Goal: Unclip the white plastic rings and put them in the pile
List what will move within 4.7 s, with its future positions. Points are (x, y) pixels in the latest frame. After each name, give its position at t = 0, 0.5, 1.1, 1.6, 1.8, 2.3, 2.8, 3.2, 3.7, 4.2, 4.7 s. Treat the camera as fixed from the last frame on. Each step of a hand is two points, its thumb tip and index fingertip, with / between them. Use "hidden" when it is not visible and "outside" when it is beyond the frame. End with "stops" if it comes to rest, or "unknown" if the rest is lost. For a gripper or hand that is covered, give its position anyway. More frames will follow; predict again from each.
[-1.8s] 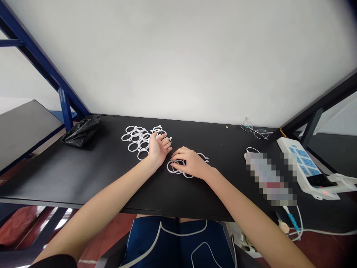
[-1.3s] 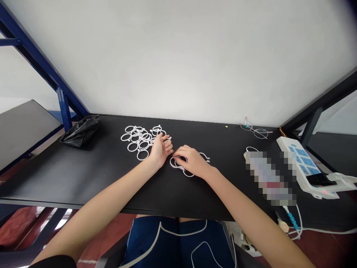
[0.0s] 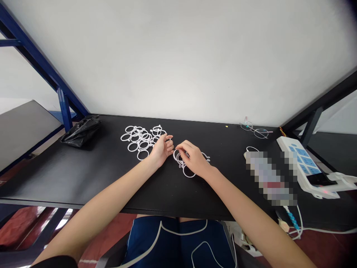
white plastic clip ring: (179, 155) (179, 152) (183, 150) (185, 149) (185, 149) (187, 149) (188, 148) (185, 145) (181, 145) stops
left hand: (168, 134)/(172, 137) (180, 140)/(179, 144) (185, 144)/(177, 152) (185, 143)/(180, 152) (184, 144)/(182, 151) (179, 148)/(183, 146) (186, 151)/(185, 146) (187, 143)/(185, 145) (184, 138)/(181, 147) (183, 137)/(179, 148) (183, 136)/(181, 148)
right hand: (181, 150)/(176, 151) (183, 147)/(178, 149) (185, 145)/(181, 146) (187, 145)/(183, 143) (186, 146)/(183, 142) (186, 145)/(183, 143) (186, 144)/(184, 142) stops

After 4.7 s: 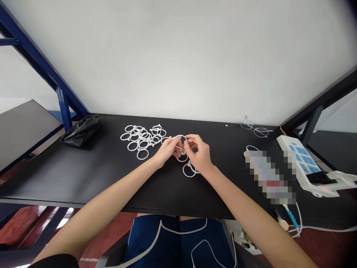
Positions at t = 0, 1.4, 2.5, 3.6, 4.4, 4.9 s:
left hand: (182, 135)/(181, 147) (186, 141)/(185, 144) (177, 131)/(176, 139) (180, 134)/(179, 136) (180, 133)/(180, 144) (181, 135)/(182, 146)
right hand: (185, 143)/(185, 139) (191, 138)/(190, 136) (185, 142)/(183, 141) (181, 145)/(180, 146) (181, 146)/(183, 152) (184, 144)/(189, 153)

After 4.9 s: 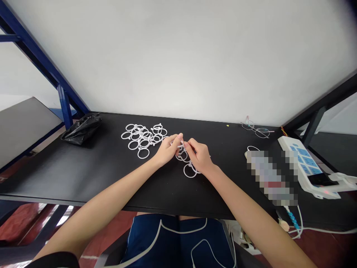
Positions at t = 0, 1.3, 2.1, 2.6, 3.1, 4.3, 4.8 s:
white plastic clip ring: (177, 143) (184, 143) (161, 135) hidden hidden hidden hidden
white plastic clip ring: (186, 156) (186, 156) (186, 156) (186, 156) (187, 155) (190, 146) (187, 144)
left hand: (182, 134)/(183, 145) (192, 147)/(190, 146) (156, 127)/(164, 131) (153, 128)/(162, 129) (165, 127)/(175, 131) (182, 142)/(185, 139) (193, 147)/(191, 149)
right hand: (185, 144)/(190, 152) (192, 139)/(198, 150) (191, 139)/(193, 150) (191, 139)/(192, 150) (182, 152)/(181, 149) (191, 140)/(191, 145) (191, 139)/(191, 142)

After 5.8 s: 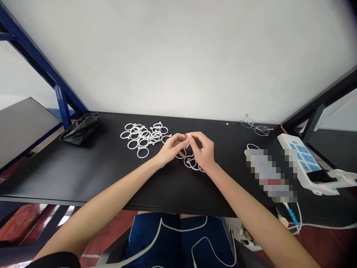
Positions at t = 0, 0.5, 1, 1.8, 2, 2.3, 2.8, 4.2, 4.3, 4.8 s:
white plastic clip ring: (186, 141) (186, 142) (182, 141) (180, 143) (180, 143) (180, 143) (177, 138) hidden hidden hidden
left hand: (190, 141)/(190, 140) (191, 142)/(192, 144) (183, 136)/(183, 146) (184, 140)/(181, 149) (184, 141)/(181, 149) (185, 140)/(181, 149) (180, 133)/(181, 142) (171, 131)/(171, 132) (173, 136)/(174, 133) (178, 152)/(187, 147)
right hand: (190, 137)/(186, 138) (190, 137)/(186, 139) (188, 139)/(187, 146) (188, 141)/(188, 150) (187, 140)/(188, 150) (187, 140)/(188, 150) (186, 141)/(189, 148) (184, 142)/(188, 149) stops

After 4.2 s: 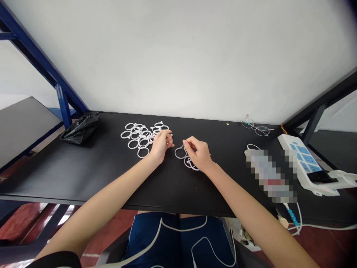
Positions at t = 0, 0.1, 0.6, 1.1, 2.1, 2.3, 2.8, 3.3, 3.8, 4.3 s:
white plastic clip ring: (180, 153) (180, 153) (180, 152) (180, 150) (182, 145) (181, 144) (182, 139) (183, 139) (184, 139) (182, 142)
left hand: (171, 130)/(171, 132) (173, 135)/(174, 133) (178, 152)/(187, 147) (180, 151)/(185, 151) (183, 140)/(180, 137) (183, 138)/(179, 137) (184, 138)/(179, 137) (183, 139)/(181, 138) (182, 146)/(183, 137) (190, 147)/(189, 140)
right hand: (185, 142)/(188, 149) (185, 142)/(187, 149) (184, 143)/(187, 149) (184, 143)/(185, 149) (183, 143)/(185, 147) (182, 144)/(184, 148) (183, 142)/(184, 144) (183, 141)/(184, 140) (185, 141)/(183, 136) (184, 142)/(183, 143)

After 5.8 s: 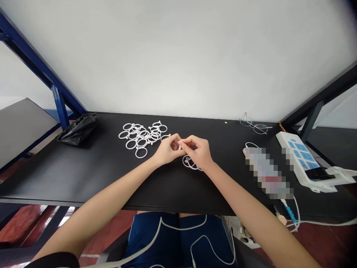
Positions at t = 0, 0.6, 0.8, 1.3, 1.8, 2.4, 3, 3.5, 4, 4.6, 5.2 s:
white plastic clip ring: (178, 144) (165, 138) (158, 137) hidden hidden hidden hidden hidden hidden hidden hidden
white plastic clip ring: (189, 162) (189, 162) (189, 162) (189, 162) (189, 162) (186, 149) (187, 147) (188, 147) (189, 143) (192, 138) (190, 142)
left hand: (188, 150)/(178, 147) (180, 137)/(175, 134) (173, 133)/(171, 131) (154, 131)/(167, 129) (151, 127)/(165, 128) (161, 133)/(165, 130) (176, 136)/(178, 138) (187, 154)/(187, 147) (185, 151)/(187, 143) (184, 148)/(188, 140) (187, 150)/(190, 148)
right hand: (179, 143)/(181, 146) (186, 138)/(185, 136) (184, 138)/(183, 140) (181, 144)/(186, 149) (208, 196)/(177, 191) (177, 158)/(179, 165) (199, 125)/(201, 135) (192, 151)/(188, 140) (189, 147)/(190, 140) (187, 137)/(188, 136) (190, 137)/(187, 143)

